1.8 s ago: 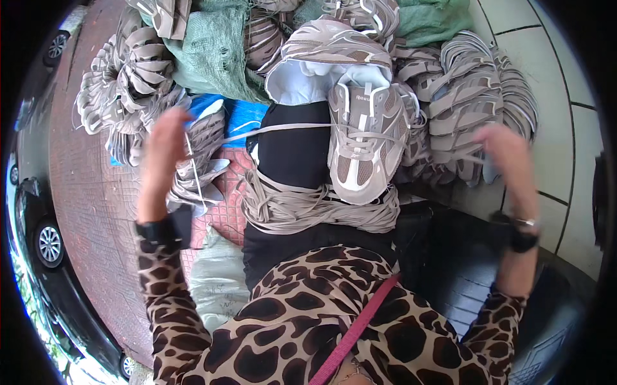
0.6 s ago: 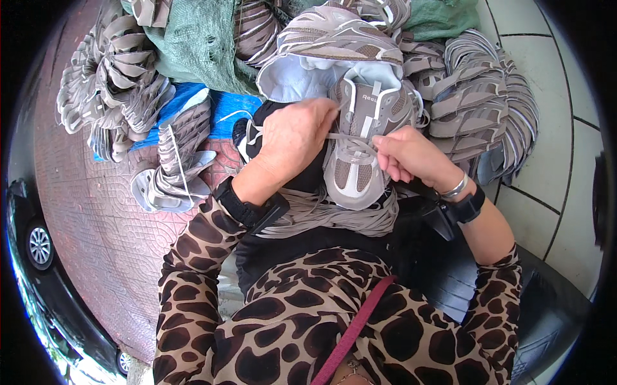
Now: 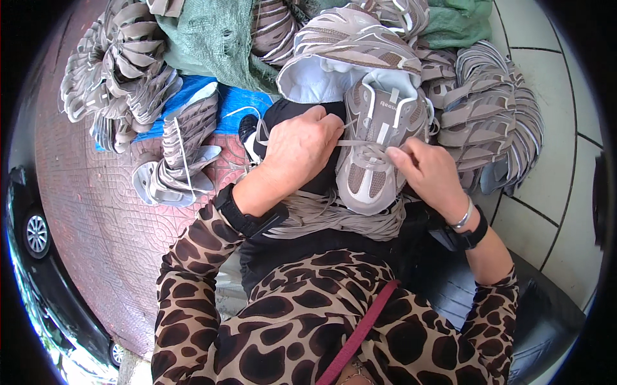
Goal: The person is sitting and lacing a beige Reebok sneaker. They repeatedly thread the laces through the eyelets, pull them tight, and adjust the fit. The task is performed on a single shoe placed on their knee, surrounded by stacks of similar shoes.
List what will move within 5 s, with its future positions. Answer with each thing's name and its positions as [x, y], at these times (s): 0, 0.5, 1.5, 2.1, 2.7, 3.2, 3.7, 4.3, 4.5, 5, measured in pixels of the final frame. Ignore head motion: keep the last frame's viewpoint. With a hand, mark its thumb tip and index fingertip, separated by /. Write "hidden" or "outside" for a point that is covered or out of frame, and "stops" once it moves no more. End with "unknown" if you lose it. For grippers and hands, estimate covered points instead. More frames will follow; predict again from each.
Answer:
beige Reebok sneaker upper: [378, 146] [377, 146] [379, 153] [384, 146] [384, 146] [379, 149] [384, 150] [391, 152] [397, 145] [384, 147]
beige shoelace: [369, 151] [370, 155] [375, 158] [391, 153] [377, 149] [375, 151] [378, 151] [390, 143] [396, 131] [378, 142]
left hand: [340, 134]/[337, 127] [348, 143]/[341, 142] [359, 133]/[359, 132] [456, 21]/[450, 38] [387, 9]/[375, 6] [360, 141]/[355, 142] [356, 137]/[360, 128] [377, 126]/[376, 117] [392, 175]/[394, 158] [383, 191]/[400, 173]
right hand: [393, 151]/[413, 164] [394, 152]/[405, 159] [397, 133]/[398, 134] unknown

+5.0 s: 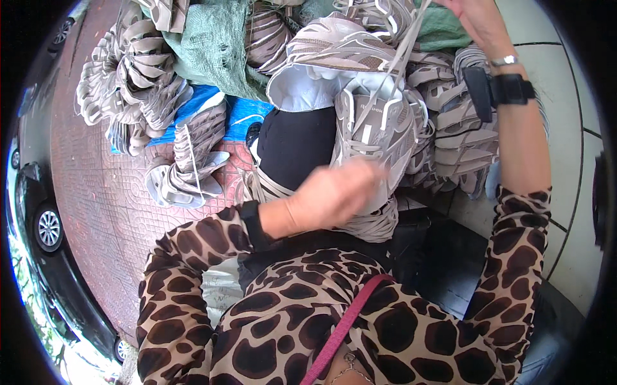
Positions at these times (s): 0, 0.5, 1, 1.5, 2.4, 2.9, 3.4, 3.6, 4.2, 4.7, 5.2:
beige shoelace: [364, 144] [366, 165] [364, 161] [362, 149] [361, 147] [358, 150] [360, 149] [361, 150] [361, 155] [364, 152] [362, 147]
left hand: [368, 192]/[384, 174] [330, 2]/[365, 52] [113, 18]/[139, 6] [103, 176]/[112, 169] [330, 126]/[329, 124] [333, 136]/[328, 136] [336, 130]/[334, 129] [340, 136]/[339, 131] [348, 137]/[341, 130] [383, 47]/[379, 41] outside
right hand: outside outside [573, 115]/[575, 138] [575, 218]/[575, 205] [395, 150]/[402, 148] [387, 141]/[395, 143] [385, 143]/[392, 144] [382, 144]/[387, 143] [393, 146]/[400, 146] [433, 25]/[422, 23] unknown

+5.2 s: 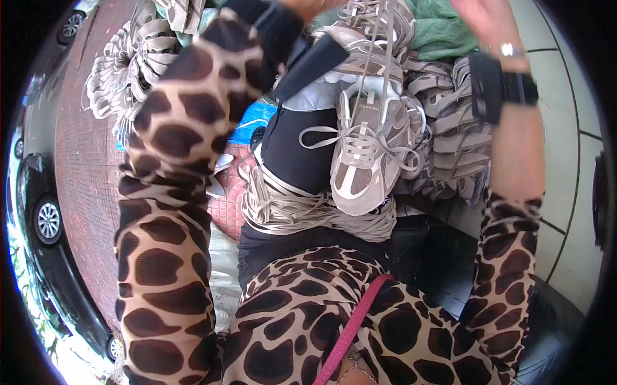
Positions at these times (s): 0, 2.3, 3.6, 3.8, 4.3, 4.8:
beige shoelace: [362, 146] [375, 156] [360, 149] [360, 147] [362, 146] [362, 140]
left hand: outside [366, 50]/[373, 99] [473, 119]/[457, 137] [400, 115]/[390, 125] [229, 139]/[230, 140] [358, 158]/[354, 151]

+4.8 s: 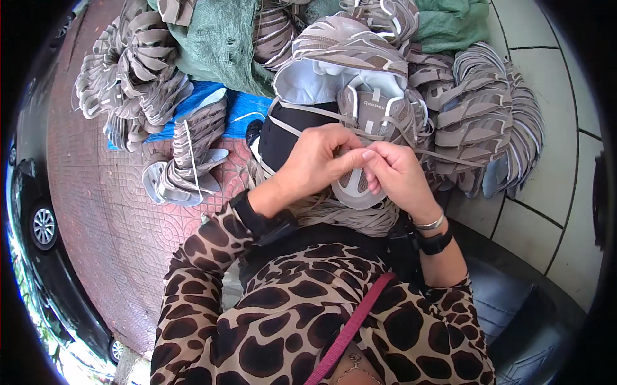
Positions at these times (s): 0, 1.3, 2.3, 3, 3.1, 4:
beige shoelace: [368, 136] [359, 143] [363, 147] [357, 138] [355, 138] [368, 143]
left hand: [365, 155]/[359, 146] [359, 131]/[355, 125] [359, 122]/[361, 104] [367, 85]/[366, 88] [369, 94]/[366, 91] [352, 80]/[362, 90]
right hand: [364, 151]/[360, 167] [383, 141]/[371, 130] [383, 127]/[384, 118] [520, 330]/[519, 324] [518, 328]/[518, 325] [445, 121]/[438, 113]

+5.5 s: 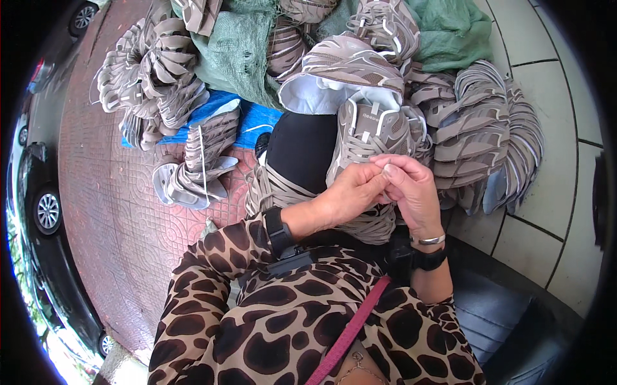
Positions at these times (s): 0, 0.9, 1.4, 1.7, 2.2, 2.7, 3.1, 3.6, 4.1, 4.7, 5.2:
beige Reebok sneaker upper: [368, 147] [364, 156] stops
left hand: [390, 172]/[398, 191] [358, 141]/[355, 130] [356, 137]/[353, 130] [354, 137]/[354, 129] [366, 136]/[366, 131] [358, 139]/[355, 132] [355, 139]/[353, 130] [341, 135]/[343, 132] [115, 169]/[115, 174] [123, 151]/[125, 158] [233, 122]/[237, 110]
right hand: [388, 164]/[380, 161] [386, 139]/[390, 140] [382, 136]/[381, 129] [384, 135]/[383, 127] [381, 135]/[385, 130] [387, 140]/[388, 142] [382, 139]/[384, 137] [394, 139]/[400, 128] [393, 177]/[401, 171] [516, 251]/[512, 244] [557, 295]/[563, 287]

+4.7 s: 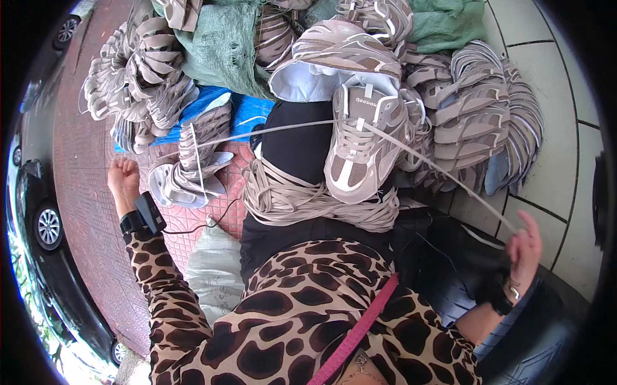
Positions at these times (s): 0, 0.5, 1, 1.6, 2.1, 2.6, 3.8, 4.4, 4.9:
left hand: [115, 158]/[118, 165] [223, 117]/[226, 104] [334, 123]/[332, 121] [333, 122]/[330, 120] [340, 122]/[334, 121] [345, 121]/[347, 113] [373, 68]/[366, 68] [426, 13]/[430, 24] outside/[397, 0]
right hand: [521, 233]/[517, 227] [564, 279]/[569, 270] [413, 143]/[415, 146] [381, 129]/[389, 132] [389, 132]/[383, 108] [387, 133]/[395, 130] [399, 70]/[380, 68] unknown

